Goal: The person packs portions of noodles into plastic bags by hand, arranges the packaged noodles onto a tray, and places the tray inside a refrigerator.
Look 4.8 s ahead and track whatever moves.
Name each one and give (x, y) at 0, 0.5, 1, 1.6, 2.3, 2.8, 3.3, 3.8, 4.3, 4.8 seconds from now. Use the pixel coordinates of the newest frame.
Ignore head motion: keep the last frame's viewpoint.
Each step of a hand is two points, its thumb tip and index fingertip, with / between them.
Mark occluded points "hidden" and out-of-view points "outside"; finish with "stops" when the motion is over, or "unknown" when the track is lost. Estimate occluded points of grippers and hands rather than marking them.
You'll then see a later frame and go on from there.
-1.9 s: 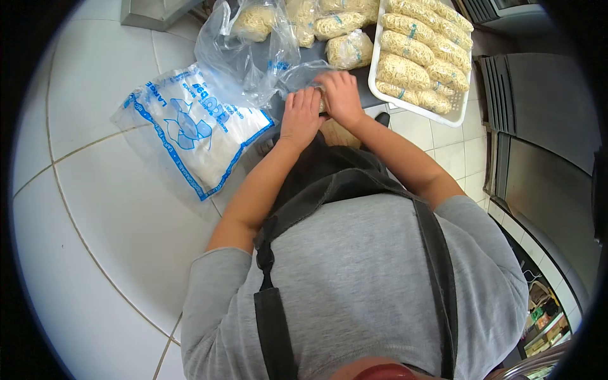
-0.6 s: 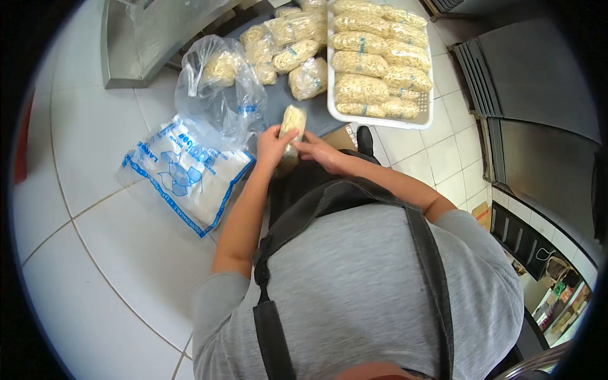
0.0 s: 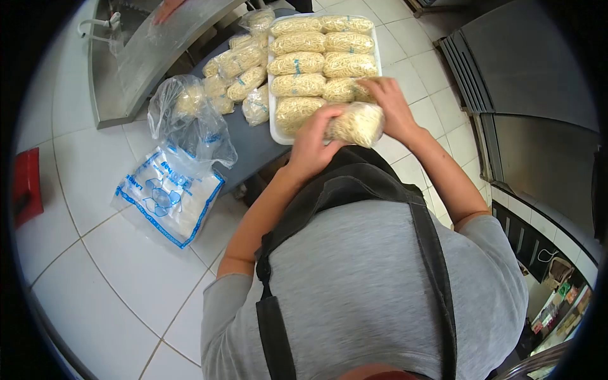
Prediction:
bagged noodle portion: (353, 124) (353, 114) (354, 106) (353, 118) stops
bagged noodle portion: (190, 100) (190, 100) (190, 100) (190, 100) (191, 115) (230, 154) (213, 166) (223, 165) (216, 203) (216, 195)
left hand: (338, 134)/(334, 107) (345, 119)/(352, 104) (350, 112)/(356, 100) (305, 107)/(311, 94) (184, 112)/(177, 113) (220, 142)/(216, 144) (207, 165)/(197, 155) (224, 168)/(216, 156) (204, 190)/(207, 181) (200, 172)/(202, 169)
right hand: (368, 109)/(360, 82) (371, 95)/(372, 75) (374, 95)/(384, 72) (374, 109)/(382, 78) (387, 116)/(396, 95) (255, 166)/(235, 158) (221, 155)/(219, 152) (227, 154)/(232, 147) (223, 187)/(225, 175) (212, 187)/(208, 169)

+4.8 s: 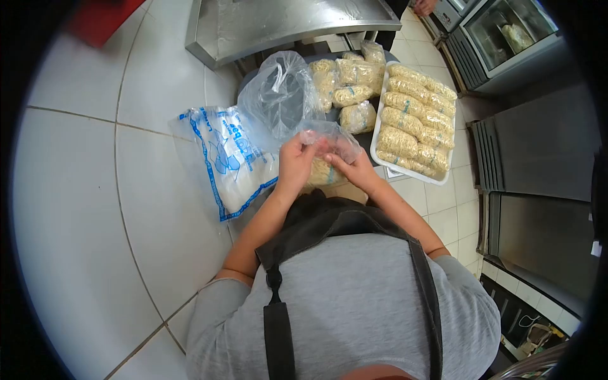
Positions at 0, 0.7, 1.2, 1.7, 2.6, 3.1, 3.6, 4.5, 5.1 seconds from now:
bagged noodle portion: (322, 170) (322, 164) (326, 164) (325, 165) (326, 158) (330, 168) (332, 149) (404, 153) (405, 160)
left hand: (319, 140)/(321, 139) (337, 183)/(335, 163) (322, 173)/(328, 146) (325, 173)/(324, 154) (331, 175)/(328, 149) (335, 175)/(332, 156) (336, 155)/(327, 146) (408, 166)/(407, 141) (409, 167)/(423, 153)
right hand: (325, 159)/(323, 142) (323, 143)/(320, 146) (334, 179)/(327, 163) (332, 174)/(327, 155) (330, 147)/(331, 146) (336, 176)/(335, 154) (346, 142)/(350, 133) (408, 160)/(409, 141) (409, 180)/(411, 172)

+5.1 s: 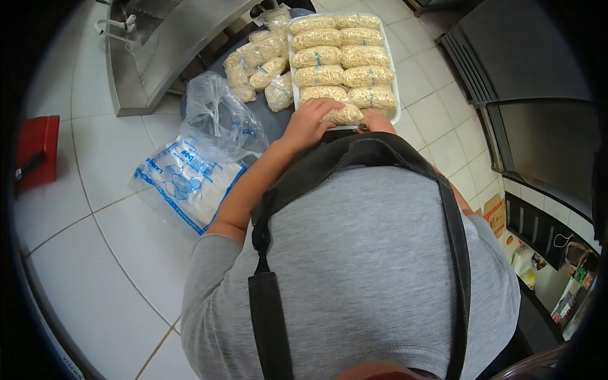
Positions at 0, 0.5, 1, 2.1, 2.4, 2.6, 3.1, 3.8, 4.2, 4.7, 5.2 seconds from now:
bagged noodle portion: (339, 114) (330, 114) (332, 116) (332, 116) (332, 116) (333, 117) (333, 120) (333, 119) (333, 118) (325, 113) (322, 118)
left hand: (335, 124)/(341, 103) (320, 120)/(334, 110) (253, 135)/(227, 104) (347, 95)/(358, 92) (336, 97)/(343, 86) (345, 119)/(345, 96) (340, 128)/(340, 102) (328, 123)/(336, 104) (327, 122)/(334, 108) (324, 118)/(326, 100) (276, 93)/(276, 73)
right hand: (354, 131)/(355, 122) (353, 129)/(350, 119) (357, 131)/(361, 123) (381, 121)/(376, 109) (403, 101)/(400, 93) (366, 106)/(357, 97) (344, 95)/(329, 83) (336, 101)/(319, 90) (331, 95)/(310, 89) (377, 82)/(379, 57) (387, 86)/(390, 62)

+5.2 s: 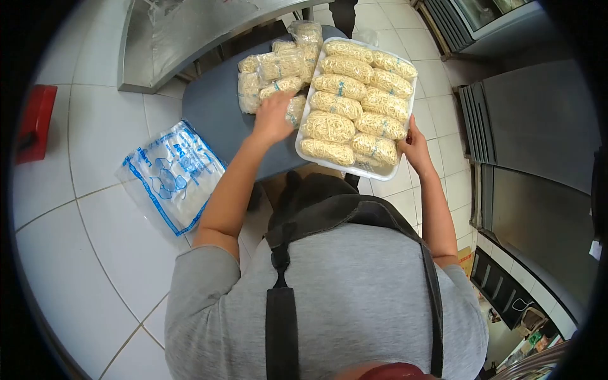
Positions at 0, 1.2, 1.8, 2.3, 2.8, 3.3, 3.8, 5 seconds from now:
bagged noodle portion: (292, 111) (249, 157) (261, 170) (258, 174) (252, 165) (255, 163) (260, 176) (368, 177)
left hand: (287, 117)/(294, 95) (235, 149)/(233, 143) (260, 183)/(261, 164) (258, 184)/(249, 154) (250, 160)/(249, 150) (260, 179)/(248, 156) (260, 181)/(259, 167) (359, 188)/(374, 171)
right hand: (398, 139)/(409, 115) (250, 162)/(245, 141) (249, 145)/(248, 149) (261, 188)/(248, 177) (252, 159)/(250, 152) (259, 161)/(259, 149) (267, 184)/(270, 170) (384, 164)/(392, 147)

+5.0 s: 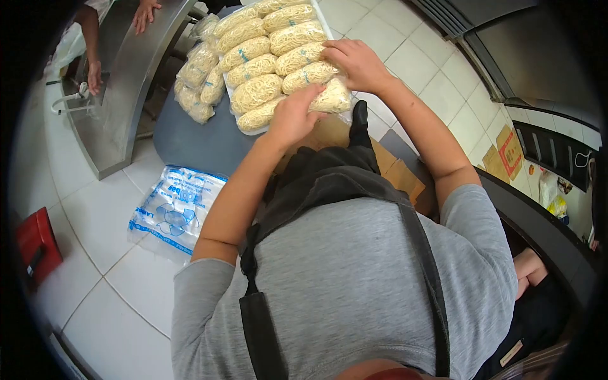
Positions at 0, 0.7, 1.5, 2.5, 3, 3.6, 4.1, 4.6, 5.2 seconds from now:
bagged noodle portion: (323, 97) (312, 107) stops
bagged noodle portion: (195, 104) (195, 104) (195, 104) (191, 121) (281, 5) outside stops
bagged noodle portion: (199, 66) (199, 66) (199, 66) (199, 66) (199, 66) (199, 66) (199, 67) (280, 22) (287, 22)
left hand: (322, 113)/(323, 87) (308, 112)/(309, 94) (232, 124)/(229, 115) (184, 115)/(189, 109) (283, 6)/outside (271, 9)/outside (210, 74)/(195, 61) (298, 27)/(293, 2) (226, 94)/(210, 84)
right hand: (333, 75)/(324, 55) (327, 94)/(336, 63) (332, 87)/(335, 53) (343, 77)/(343, 57) (302, 2)/outside outside (339, 28)/(334, 17) (294, 27)/outside (322, 29)/outside

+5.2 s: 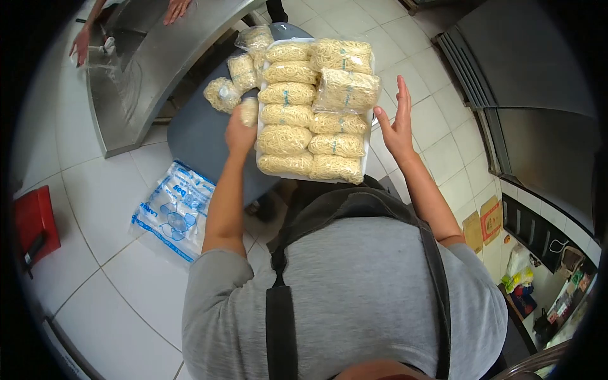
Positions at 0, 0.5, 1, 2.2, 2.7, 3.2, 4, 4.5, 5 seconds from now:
bagged noodle portion: (248, 112) (352, 118) (340, 114) stops
bagged noodle portion: (257, 39) (257, 39) (256, 38) (340, 153) (340, 147) stops
bagged noodle portion: (258, 61) (258, 61) (258, 61) (258, 61) (258, 61) (258, 61) (248, 98) (288, 132) (286, 127)
left hand: (258, 122)/(245, 105) (347, 131)/(357, 100) (245, 40)/(240, 36) (331, 165)/(346, 130) (340, 166)/(338, 133) (243, 62)/(234, 52) (255, 103)/(253, 89) (290, 120)/(281, 116) (255, 84)/(242, 62)
right hand: (374, 109)/(399, 79) (372, 105)/(375, 81) (392, 112)/(394, 94) (351, 171)/(372, 132) (350, 161)/(363, 136) (371, 164)/(384, 137) (378, 147)/(376, 134) (371, 141)/(370, 125) (378, 151)/(377, 137)

